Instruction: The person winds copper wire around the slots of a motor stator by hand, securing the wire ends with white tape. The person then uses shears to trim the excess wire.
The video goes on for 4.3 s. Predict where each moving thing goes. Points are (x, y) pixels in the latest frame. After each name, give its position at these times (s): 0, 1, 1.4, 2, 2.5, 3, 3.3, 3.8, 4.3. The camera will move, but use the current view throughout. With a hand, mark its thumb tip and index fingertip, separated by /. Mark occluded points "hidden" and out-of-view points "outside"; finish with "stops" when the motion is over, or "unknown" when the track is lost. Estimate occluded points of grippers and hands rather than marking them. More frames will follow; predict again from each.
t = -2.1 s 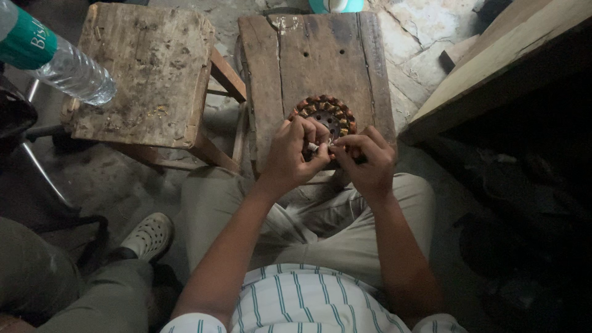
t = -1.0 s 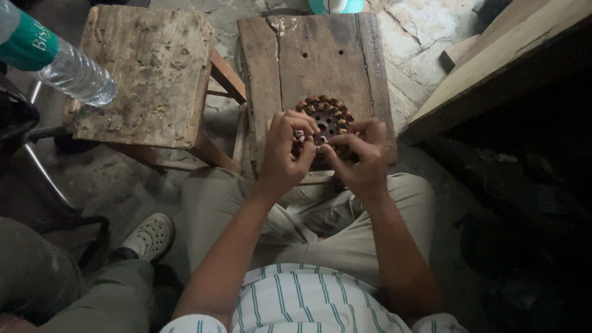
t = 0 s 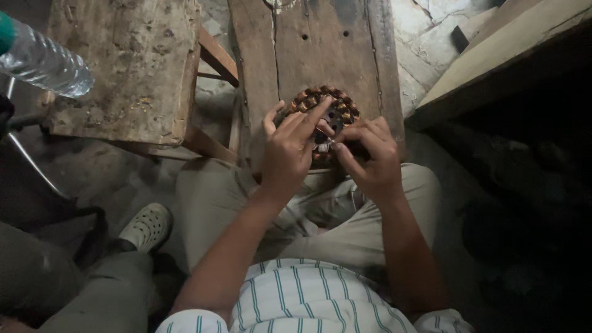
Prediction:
left hand: (312, 129)/(330, 97) (320, 119)/(315, 112) (304, 149)/(291, 133) (323, 153)/(303, 130) (323, 154)/(313, 140) (324, 152)/(303, 137) (324, 152)/(301, 141) (322, 151)/(303, 143) (325, 154)/(309, 148)
right hand: (338, 145)/(340, 140) (331, 157)/(333, 148) (327, 160)/(333, 151) (324, 160)/(333, 151) (326, 157)/(329, 146) (326, 161)/(332, 152) stops

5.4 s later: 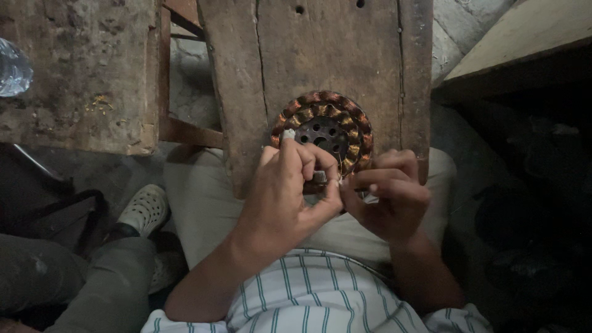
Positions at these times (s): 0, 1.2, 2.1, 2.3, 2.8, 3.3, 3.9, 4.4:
left hand: (337, 183)/(310, 172) (342, 194)/(320, 174) (342, 175)/(315, 156) (338, 170)/(312, 156) (340, 179)/(317, 159) (336, 179)/(310, 164) (339, 180)/(310, 167) (337, 176)/(316, 164)
right hand: (343, 183)/(376, 184) (323, 193)/(352, 168) (346, 170)/(385, 161) (343, 181)/(374, 166) (339, 194)/(360, 166) (346, 183)/(379, 155) (343, 185)/(361, 179) (349, 189)/(375, 183)

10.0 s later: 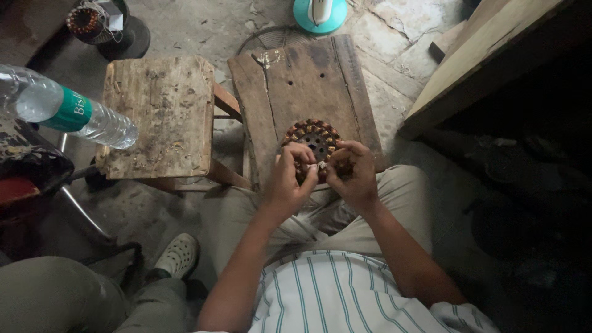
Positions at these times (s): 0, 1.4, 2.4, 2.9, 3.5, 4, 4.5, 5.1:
left hand: (315, 169)/(308, 158) (322, 170)/(309, 151) (320, 168)/(304, 153) (317, 162)/(299, 153) stops
right hand: (327, 169)/(342, 144) (320, 172)/(334, 142) (324, 170)/(341, 138) (323, 171)/(338, 141) (322, 165)/(342, 147) (326, 163)/(340, 146) (325, 166)/(340, 146) (315, 173)/(332, 137)

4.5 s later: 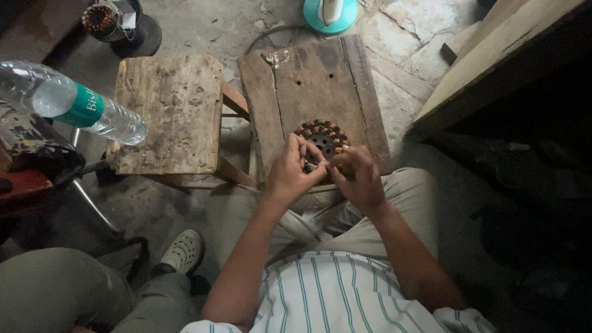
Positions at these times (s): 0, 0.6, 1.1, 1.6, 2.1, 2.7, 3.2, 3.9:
left hand: (324, 162)/(303, 152) (325, 169)/(303, 154) (324, 174)/(312, 155) (320, 159)/(299, 149) (321, 163)/(301, 152) (321, 160)/(301, 151) (319, 157)/(300, 150) (307, 160)/(315, 149)
right hand: (331, 166)/(347, 146) (321, 173)/(339, 137) (327, 174)/(343, 131) (331, 166)/(353, 139) (330, 166)/(342, 143) (329, 163)/(341, 145) (332, 156)/(341, 135) (340, 149)/(336, 141)

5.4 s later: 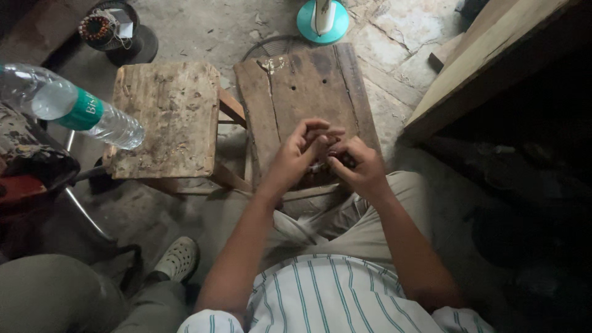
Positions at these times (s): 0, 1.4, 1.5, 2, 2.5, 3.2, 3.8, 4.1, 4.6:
left hand: (324, 137)/(326, 125) (319, 154)/(319, 143) (318, 151)/(316, 141) (320, 153)/(320, 140) (312, 150)/(310, 142) (320, 152)/(310, 145) (311, 150)/(308, 141) (324, 156)/(316, 143) (326, 158)/(319, 146)
right hand: (331, 161)/(335, 153) (331, 150)/(331, 144) (331, 152)/(330, 140) (330, 156)/(329, 132) (329, 159)/(335, 133) (329, 157)/(335, 130) (330, 155)/(337, 128) (331, 159)/(336, 133) (336, 163)/(341, 133)

